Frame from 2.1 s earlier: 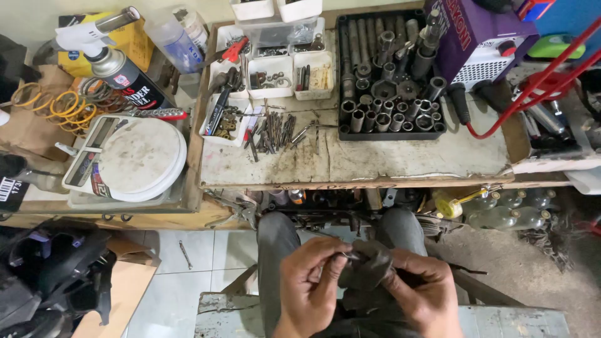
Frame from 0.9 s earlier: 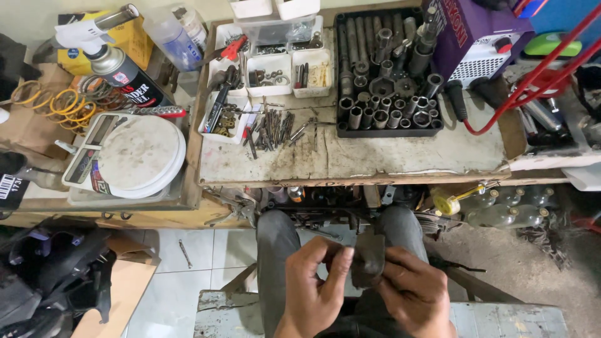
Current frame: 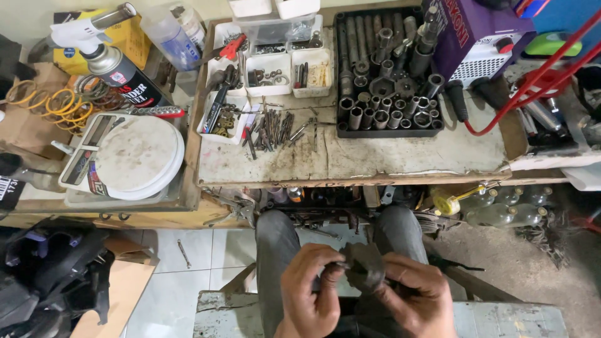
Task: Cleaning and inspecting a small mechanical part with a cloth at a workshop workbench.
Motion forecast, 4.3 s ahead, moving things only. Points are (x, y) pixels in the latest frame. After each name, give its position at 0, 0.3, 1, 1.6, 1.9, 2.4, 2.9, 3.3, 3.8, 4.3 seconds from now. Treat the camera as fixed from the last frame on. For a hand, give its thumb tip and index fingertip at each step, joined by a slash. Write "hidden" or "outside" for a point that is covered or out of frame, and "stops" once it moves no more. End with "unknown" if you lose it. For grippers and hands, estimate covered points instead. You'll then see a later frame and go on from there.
dark grey cloth: (364, 267) (362, 277) (362, 264) (373, 273) (376, 272) (376, 271) (372, 265) (377, 273) (372, 272) (366, 268)
thick metal bit: (342, 266) (346, 267) hidden hidden (360, 263) (363, 270) (361, 267) (360, 265) (352, 261) hidden
left hand: (339, 268)/(343, 260) (344, 265)/(347, 261) (353, 263)/(352, 265) (353, 261)/(355, 263) (357, 265)/(355, 262) (361, 276)/(365, 268) (362, 267)/(359, 268) (360, 270)/(358, 266) (346, 264)/(350, 257) (350, 266)/(357, 255)
right hand: (372, 288)/(368, 272) (369, 291)/(370, 279) (367, 284)/(364, 266) (383, 279)/(379, 269) (388, 280)/(386, 266) (383, 277)/(374, 266) (379, 281)/(375, 266) (383, 281)/(379, 271) (383, 276)/(376, 269) (373, 277)/(366, 269)

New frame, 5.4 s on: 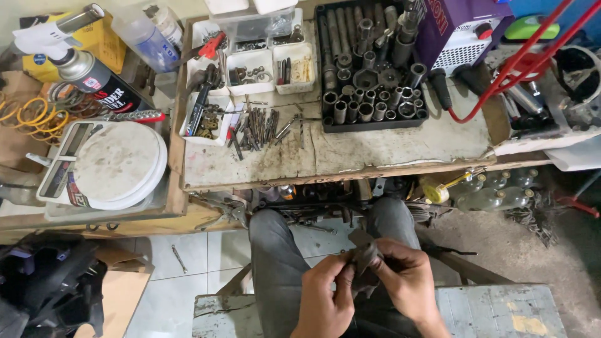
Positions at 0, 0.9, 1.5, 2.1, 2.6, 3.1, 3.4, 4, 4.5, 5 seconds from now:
dark grey cloth: (364, 260) (368, 252) (365, 256) (364, 248) (384, 247) (368, 256) (364, 251) (366, 251) stops
thick metal bit: hidden hidden hidden (380, 230) (355, 251) (362, 252) (364, 246) (368, 245) (370, 247) (359, 254)
left hand: (351, 271)/(357, 260) (355, 266)/(359, 267) (342, 256)/(352, 274) (363, 264)/(370, 270) (344, 253)/(348, 279) (359, 261)/(365, 274) (362, 262)/(366, 260) (359, 259)/(363, 274) (367, 262)/(370, 274) (363, 264)/(367, 252)
right hand: (370, 259)/(365, 251) (376, 260)/(370, 245) (373, 264)/(365, 259) (378, 244)/(376, 226) (403, 233)/(393, 217) (378, 250)/(366, 246) (376, 248)/(360, 247) (372, 246)/(363, 248) (384, 248)/(369, 249) (376, 252)/(369, 237)

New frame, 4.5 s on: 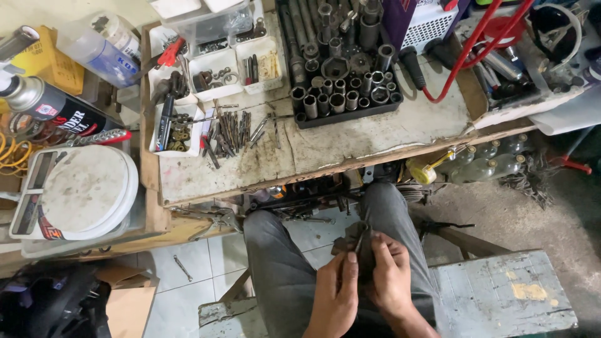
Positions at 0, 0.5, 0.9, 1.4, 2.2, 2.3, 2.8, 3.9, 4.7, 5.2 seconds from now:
dark grey cloth: (357, 246) (360, 248) (361, 245) (359, 250) (349, 243) (348, 242) (344, 248) (361, 271) (354, 255) (355, 248)
thick metal bit: (359, 242) (347, 251) (356, 248) (349, 245) (344, 249) (346, 247) (332, 251) (353, 254) (359, 256) (349, 254)
left hand: (355, 259)/(362, 269) (351, 262)/(354, 249) (358, 266)/(358, 255) (350, 263)/(345, 250) (348, 262)/(345, 246) (346, 264)/(347, 254) (336, 256)/(334, 254) (348, 259)/(345, 255) (362, 271)/(355, 267) (350, 267)/(344, 261)
right hand: (374, 240)/(359, 243) (366, 245)/(358, 230) (367, 236)/(354, 236) (368, 236)/(350, 228) (358, 237)/(347, 237) (359, 235)/(346, 233) (353, 247)/(345, 234) (371, 260)/(368, 247) (373, 235)/(362, 252) (358, 252)/(349, 235)

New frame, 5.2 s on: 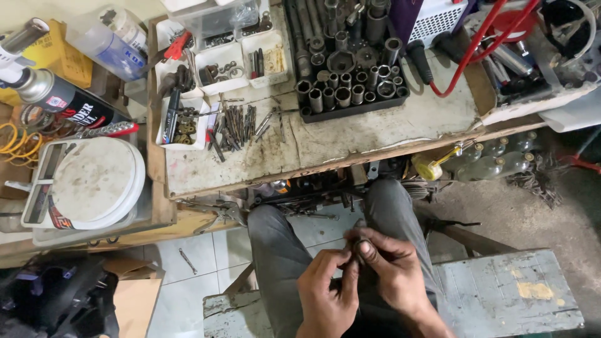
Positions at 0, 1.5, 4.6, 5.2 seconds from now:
dark grey cloth: (360, 246) (457, 243) (434, 222) (360, 215)
thick metal bit: (354, 252) (257, 63) (263, 58) (263, 58)
left hand: (355, 265)/(349, 258) (261, 77)/(248, 58) (274, 128)/(279, 111) (306, 235)/(310, 219)
right hand: (363, 249)/(354, 232) (494, 224)/(486, 222) (448, 214)/(438, 205) (367, 239)/(364, 226)

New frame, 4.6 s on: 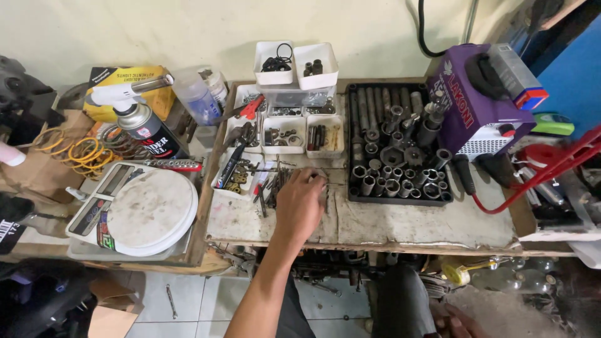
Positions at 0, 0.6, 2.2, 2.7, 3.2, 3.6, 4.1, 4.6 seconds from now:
dark grey cloth: (441, 325) (387, 307) (352, 335) (351, 321) (362, 329) outside outside (397, 334)
thin drill bit: hidden (359, 308) (352, 314) (351, 310) (373, 321) (394, 332) (397, 337) (390, 324)
left hand: (313, 197)/(322, 183) (334, 316)/(344, 301) unknown
right hand: (458, 320)/(448, 307) (390, 335)/(390, 320) (373, 325)/(369, 311) (371, 324)/(366, 311) (388, 334)/(391, 309) outside/(405, 333) outside/(404, 337) outside/(396, 324)

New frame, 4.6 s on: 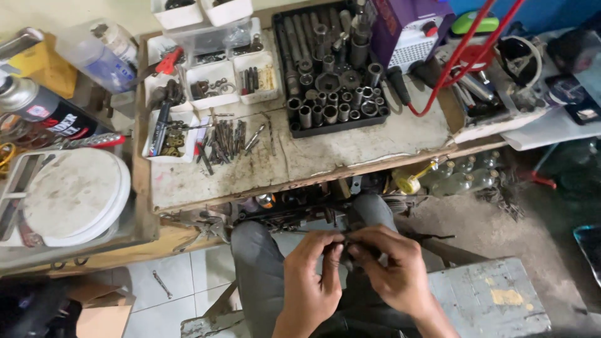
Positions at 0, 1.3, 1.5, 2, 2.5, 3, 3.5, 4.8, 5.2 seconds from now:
dark grey cloth: (353, 249) (363, 253) (366, 247) (382, 249) (392, 239) (390, 242) (381, 241) stops
thin drill bit: (344, 241) (358, 239) (361, 236) (377, 242) hidden hidden hidden (381, 241) (379, 239)
left hand: (339, 249)/(342, 240) (351, 244)/(356, 234) (355, 240)/(356, 235) (369, 248)/(378, 238) (385, 245)/(386, 245) (387, 243)/(381, 256) (371, 240)/(362, 263) (375, 247)/(381, 238) (378, 244)/(379, 244)
right hand: (357, 253)/(351, 240) (373, 252)/(368, 239) (379, 249)/(374, 236) (389, 251)/(386, 240) (400, 254)/(394, 240) (396, 254)/(389, 243) (388, 252)/(384, 241) stops

